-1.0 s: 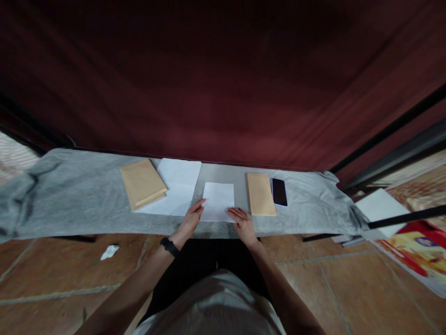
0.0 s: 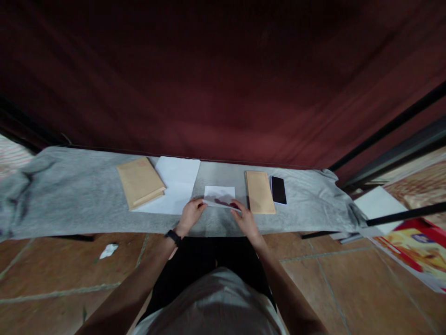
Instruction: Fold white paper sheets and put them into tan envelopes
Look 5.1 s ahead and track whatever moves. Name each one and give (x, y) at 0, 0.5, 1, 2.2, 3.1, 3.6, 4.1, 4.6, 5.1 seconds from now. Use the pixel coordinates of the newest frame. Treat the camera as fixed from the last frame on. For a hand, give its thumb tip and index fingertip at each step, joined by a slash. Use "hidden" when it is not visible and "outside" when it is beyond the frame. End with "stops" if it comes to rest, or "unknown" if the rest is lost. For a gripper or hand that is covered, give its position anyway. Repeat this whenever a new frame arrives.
left hand: (207, 205)/(208, 207) (200, 218)/(212, 210) (206, 205)/(204, 209) (208, 196)/(206, 190) (208, 197)/(207, 197) (208, 196)/(205, 189) (219, 211)/(221, 198) (210, 223)/(214, 212) (202, 218)/(209, 212)
right hand: (233, 211)/(231, 202) (237, 218)/(227, 216) (233, 208)/(231, 209) (233, 200)/(235, 195) (234, 202)/(233, 193) (232, 220)/(222, 208) (231, 221)/(223, 210) (233, 220)/(225, 211) (235, 217)/(228, 212)

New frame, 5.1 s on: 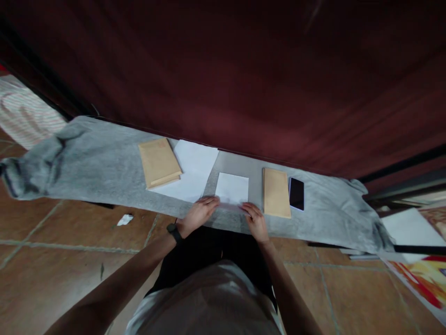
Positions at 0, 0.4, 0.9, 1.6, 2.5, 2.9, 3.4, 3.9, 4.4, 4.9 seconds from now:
left hand: (214, 209)/(221, 204) (218, 197)/(217, 200) (219, 186)/(218, 190) (219, 182)/(217, 185) (219, 183)/(217, 180) (233, 201)/(236, 190) (233, 209)/(235, 193) (231, 207)/(235, 193) (228, 198)/(229, 185) (232, 189)/(235, 178)
right hand: (247, 213)/(240, 208) (247, 203)/(245, 205) (248, 194)/(248, 191) (247, 191)/(249, 187) (238, 194)/(241, 184) (237, 194)/(240, 184) (237, 193)/(240, 183) (233, 196)/(236, 185) (237, 195)/(242, 184) (238, 195)/(241, 184)

